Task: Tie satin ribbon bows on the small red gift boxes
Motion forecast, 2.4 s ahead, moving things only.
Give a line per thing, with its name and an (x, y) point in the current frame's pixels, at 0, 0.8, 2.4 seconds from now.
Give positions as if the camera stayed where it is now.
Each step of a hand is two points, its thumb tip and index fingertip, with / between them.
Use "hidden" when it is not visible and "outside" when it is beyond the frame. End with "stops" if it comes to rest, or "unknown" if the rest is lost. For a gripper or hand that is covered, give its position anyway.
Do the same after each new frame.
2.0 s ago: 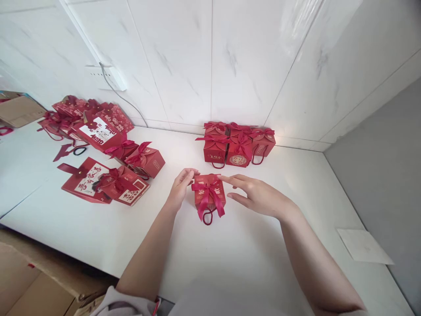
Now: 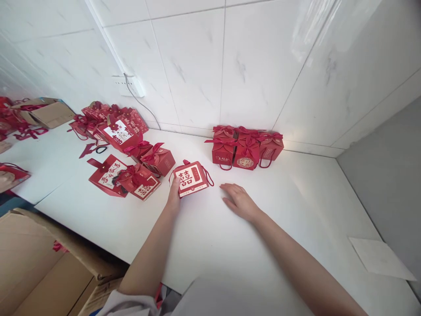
small red gift box with pink bow: (191, 179) (212, 181) (192, 208)
left hand: (178, 176)/(186, 174) (189, 182)/(186, 170) (205, 218)/(193, 177)
right hand: (226, 198)/(221, 190) (241, 180)/(237, 170) (243, 179)/(241, 191)

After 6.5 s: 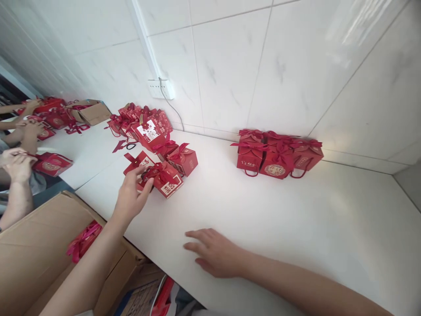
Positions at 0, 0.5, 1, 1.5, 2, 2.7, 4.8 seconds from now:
small red gift box with cream label and red bow: (166, 179) (238, 203) (238, 203) (250, 197) (261, 199) (223, 166) (213, 161)
small red gift box with round gold emblem: (277, 162) (277, 162) (277, 162) (277, 162) (277, 162) (277, 158) (257, 202)
left hand: (151, 178)/(144, 166) (194, 179)/(192, 168) (222, 190)/(215, 178) (230, 198)/(226, 204) (237, 202)/(239, 185) (224, 177)/(198, 157) (197, 195)/(185, 202)
right hand: (199, 262)/(186, 248) (265, 214)/(261, 198) (261, 180)/(251, 177) (257, 193)/(242, 188) (272, 187)/(266, 184) (289, 148)/(287, 144) (332, 205)/(327, 208)

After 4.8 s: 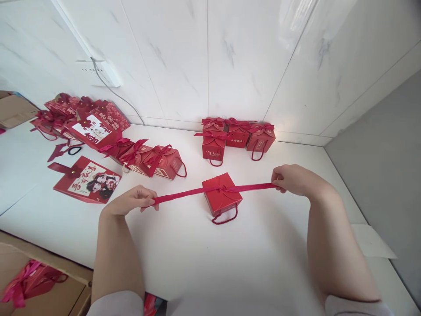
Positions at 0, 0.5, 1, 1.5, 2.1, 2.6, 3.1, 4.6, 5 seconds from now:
small red gift box with round gold emblem: (222, 194) (222, 197) (225, 204) (229, 202) (225, 201) (224, 201) (220, 200) (215, 206) (215, 208)
left hand: (157, 201)/(145, 212) (207, 186)/(205, 186) (210, 202)/(200, 219) (214, 205)/(206, 214) (208, 191)/(199, 203) (212, 197)/(203, 207) (208, 192)/(199, 204) (203, 214)/(199, 218) (207, 219)/(203, 223)
right hand: (279, 185)/(277, 188) (233, 191)/(235, 187) (240, 197)/(234, 199) (248, 199)/(233, 196) (239, 187)/(239, 196) (238, 201)/(241, 202) (235, 194)/(243, 205) (230, 197)/(235, 201) (227, 197)/(232, 200)

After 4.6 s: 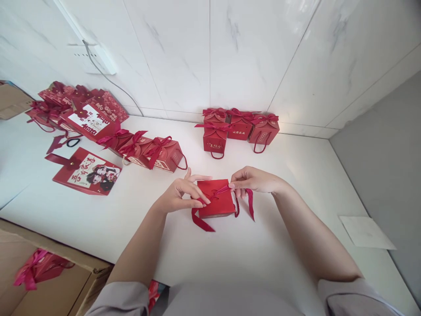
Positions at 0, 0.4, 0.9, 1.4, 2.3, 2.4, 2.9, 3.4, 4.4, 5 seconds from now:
left hand: (203, 206)/(199, 210) (207, 210)/(203, 215) (208, 187)/(209, 194) (212, 194)/(213, 193) (216, 192)/(216, 189) (216, 194)/(216, 192) (217, 193)/(219, 190) (218, 195)/(216, 193) (215, 193)/(215, 189) (214, 190)/(213, 187)
right hand: (231, 189)/(235, 193) (227, 189)/(232, 192) (231, 189)/(232, 193) (225, 191)/(223, 194) (222, 189)/(212, 194) (223, 192)/(209, 191) (240, 178)/(232, 184) (227, 196)/(220, 201) (251, 172)/(253, 178) (222, 181)/(238, 193)

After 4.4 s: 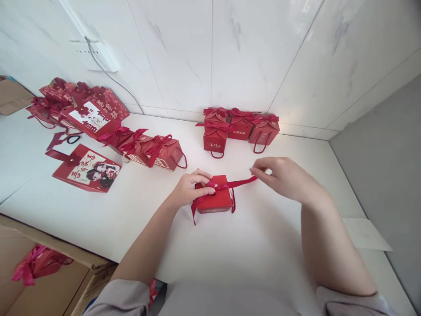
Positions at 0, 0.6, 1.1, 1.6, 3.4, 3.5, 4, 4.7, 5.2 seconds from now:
small red gift box with cream label and red bow: (168, 154) (168, 154) (168, 154) (168, 154) (168, 154) (168, 154) (179, 139) (193, 134) (193, 134)
small red gift box with round gold emblem: (214, 194) (213, 195) (213, 194) (214, 194) (217, 241) (217, 239) (227, 235) (228, 228) (215, 205)
small red gift box with red bow: (143, 150) (143, 150) (143, 150) (143, 150) (143, 150) (157, 129) (185, 115) stops
red gift bag with cartoon couple: (88, 169) (88, 169) (88, 169) (88, 169) (119, 156) (131, 143) (154, 126) (161, 127) (161, 127)
small dark red gift box with bow: (120, 140) (120, 140) (120, 140) (120, 140) (119, 131) (130, 122) (166, 107) stops
left hand: (215, 192)/(215, 188) (213, 189)/(212, 187) (213, 190)/(212, 188) (214, 191)/(212, 188) (229, 239)/(233, 226) (229, 239)/(233, 230) (228, 237)/(231, 228) (229, 220)/(227, 215) (216, 190)/(213, 190)
right hand: (250, 172)/(253, 178) (222, 180)/(238, 192) (227, 185)/(240, 190) (225, 183)/(234, 191) (111, 146)/(112, 145) (129, 134)/(128, 130) (172, 154)/(164, 150) (245, 187)/(235, 192) (232, 202)/(223, 190)

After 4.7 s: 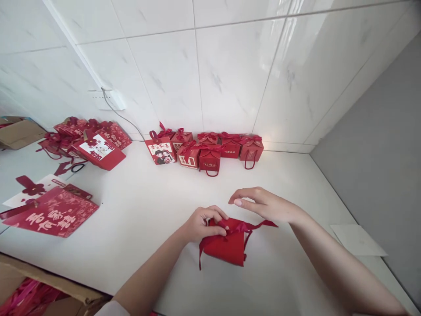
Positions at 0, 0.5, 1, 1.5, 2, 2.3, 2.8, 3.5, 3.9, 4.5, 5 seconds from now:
small red gift box with round gold emblem: (226, 241) (212, 219) (213, 211) (214, 210) (213, 209) (213, 209) (213, 210) (212, 211) (212, 211) (213, 209) (210, 215)
left hand: (226, 233)/(224, 229) (212, 205)/(210, 205) (210, 205)/(209, 204) (211, 206)/(210, 205) (203, 202)/(206, 207) (196, 202)/(194, 214) (198, 204)/(189, 218) (203, 210)/(194, 220) (203, 207)/(195, 220) (201, 208)/(195, 217) (196, 218)/(194, 220)
right hand: (236, 199)/(229, 204) (227, 214)/(218, 204) (222, 199)/(213, 189) (219, 189)/(222, 192) (220, 202)/(221, 198) (221, 204)/(221, 200) (219, 203)/(226, 202) (217, 207)/(226, 212) (218, 211)/(229, 215) (226, 207)/(235, 217) (223, 211)/(232, 221)

